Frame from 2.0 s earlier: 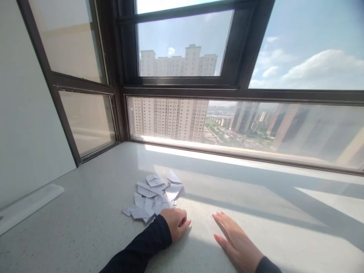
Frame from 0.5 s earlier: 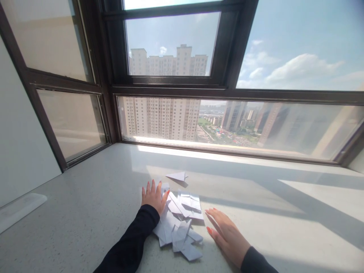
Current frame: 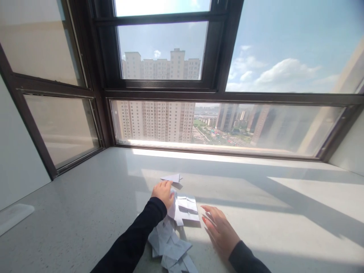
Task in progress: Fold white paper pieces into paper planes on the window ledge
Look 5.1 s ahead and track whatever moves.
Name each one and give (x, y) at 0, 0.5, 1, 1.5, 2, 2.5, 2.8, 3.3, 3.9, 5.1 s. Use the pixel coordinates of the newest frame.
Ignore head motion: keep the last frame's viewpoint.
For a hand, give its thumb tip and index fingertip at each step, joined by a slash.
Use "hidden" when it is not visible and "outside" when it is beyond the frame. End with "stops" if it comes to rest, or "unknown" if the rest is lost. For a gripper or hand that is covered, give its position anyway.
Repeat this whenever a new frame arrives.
white folded paper planes: (173, 179) (186, 179) (194, 211) (189, 215) (194, 214) (194, 217) (193, 215) stops
left hand: (173, 194)/(173, 184) (182, 186)/(184, 184) (169, 204)/(176, 200) (166, 200)/(163, 204) (155, 185)/(153, 186) (182, 207)/(186, 210) (182, 206)/(187, 214) (190, 224)/(191, 223) (190, 227)/(191, 227) (191, 224)/(192, 226)
right hand: (207, 220)/(201, 210) (206, 216)/(199, 210) (206, 213)/(205, 223) (201, 215)/(202, 227) (205, 215)/(200, 217) (205, 218)/(201, 220) (206, 217)/(205, 222) (205, 217)/(204, 221) (203, 219)/(204, 222) (205, 216)/(207, 208)

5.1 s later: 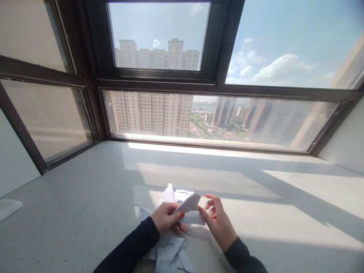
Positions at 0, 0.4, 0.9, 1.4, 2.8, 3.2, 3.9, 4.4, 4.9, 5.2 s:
white folded paper planes: (189, 206) (196, 212) (210, 199) (207, 200) (207, 200) (208, 201) (200, 202) (196, 210) (193, 213) (194, 218)
left hand: (187, 215)/(188, 217) (190, 218)/(194, 219) (174, 204)/(180, 202) (176, 215)/(187, 206) (178, 217)/(183, 205) (177, 204)/(182, 195) (189, 228)/(202, 209) (189, 218)/(192, 199) (184, 209)/(185, 210) (188, 218)/(189, 215)
right hand: (201, 208)/(203, 200) (196, 214)/(193, 215) (209, 201)/(210, 204) (208, 201)/(209, 204) (208, 203)/(207, 203) (209, 203)/(209, 202) (202, 208)/(201, 207) (198, 213)/(194, 208) (197, 212)/(194, 209) (196, 216)/(191, 212)

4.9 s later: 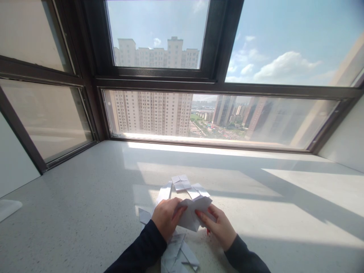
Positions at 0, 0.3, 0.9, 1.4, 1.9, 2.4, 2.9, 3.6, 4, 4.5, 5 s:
white folded paper planes: (193, 212) (194, 217) (194, 217) (196, 218) (196, 218) (197, 218) (201, 211) (197, 215) (197, 213) (199, 212) (197, 215)
left hand: (184, 208)/(185, 209) (189, 217)/(189, 214) (188, 215)/(188, 214) (190, 217)/(189, 212) (190, 217)/(187, 217) (190, 216)/(188, 217) (185, 213)/(185, 208) (191, 218)/(183, 218) (198, 234)/(188, 215) (197, 229)/(186, 212) (191, 222)/(189, 205)
right hand: (198, 211)/(194, 208) (196, 215)/(192, 211) (200, 210)/(193, 213) (200, 210)/(195, 208) (196, 216)/(193, 211) (198, 213)/(196, 213) (206, 204)/(202, 202) (197, 215)/(191, 216) (202, 207)/(195, 209) (203, 206)/(197, 207) (197, 214)/(192, 214)

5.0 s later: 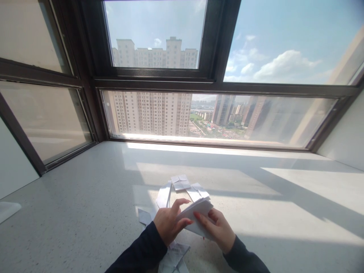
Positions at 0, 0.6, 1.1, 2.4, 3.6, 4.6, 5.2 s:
white folded paper planes: (196, 215) (198, 213) (200, 212) (197, 211) (231, 186) (217, 189) (230, 192)
square folded white paper: (197, 192) (197, 192) (197, 192) (197, 192) (197, 192) (197, 192) (199, 217)
left hand: (191, 222)/(189, 205) (182, 207)/(185, 199) (187, 209)/(187, 201) (191, 214)/(188, 225) (182, 204)/(187, 206) (177, 201)/(178, 190) (170, 203)/(173, 194)
right hand: (196, 214)/(191, 214) (200, 210)/(195, 209) (200, 211)/(195, 208) (199, 210)/(196, 206) (235, 187)/(237, 192) (221, 188)/(220, 180) (190, 210)/(195, 196)

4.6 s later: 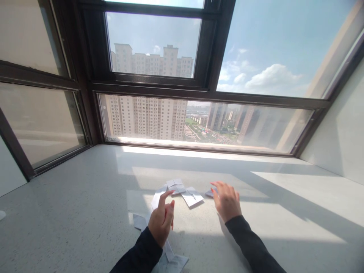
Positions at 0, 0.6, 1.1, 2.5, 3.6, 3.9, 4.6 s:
white folded paper planes: (210, 193) (223, 194) stops
square folded white paper: (192, 198) (193, 219) (196, 224) (190, 220) (195, 213) (192, 214) (189, 210)
square folded white paper: (175, 187) (175, 187) (175, 187) (178, 186) (185, 204) (185, 208) (183, 204)
left hand: (172, 204)/(174, 194) (166, 208)/(169, 198) (163, 204)/(166, 196) (174, 199)/(175, 186) (176, 208)/(178, 198) (181, 214)/(185, 203) (180, 207)/(178, 191)
right hand: (215, 191)/(213, 184) (185, 213)/(190, 199) (190, 221)/(185, 203) (193, 220)/(183, 201) (196, 206)/(193, 197) (195, 209)/(190, 197) (190, 206)/(189, 199)

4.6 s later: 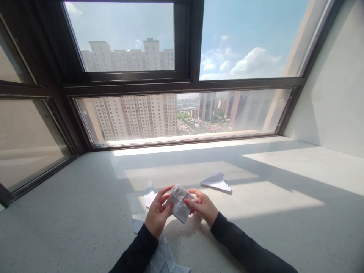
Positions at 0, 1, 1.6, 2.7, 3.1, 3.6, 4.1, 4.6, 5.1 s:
square folded white paper: (181, 206) (184, 194) (185, 193) (185, 194) (185, 194) (184, 193) (188, 206) (181, 207) (181, 206)
small heart-shaped folded paper: (138, 227) (138, 227) (135, 203) (128, 210) stops
long folded white paper: (150, 197) (158, 195) stops
angular folded white paper: (181, 269) (181, 269) (181, 269) (178, 270) (176, 264) (165, 257) stops
left hand: (175, 204)/(172, 187) (150, 199)/(150, 197) (136, 213)/(134, 195) outside outside/(180, 256) (163, 199)/(160, 202) (153, 189)/(156, 190) (178, 221)/(181, 202) (176, 214)/(183, 213)
right hand: (185, 200)/(184, 193) (190, 193)/(192, 193) (190, 192)/(191, 193) (190, 192)/(191, 193) (190, 192)/(191, 194) (191, 191)/(192, 198) (192, 199)/(187, 201) (188, 204)/(182, 202) (187, 206)/(183, 202)

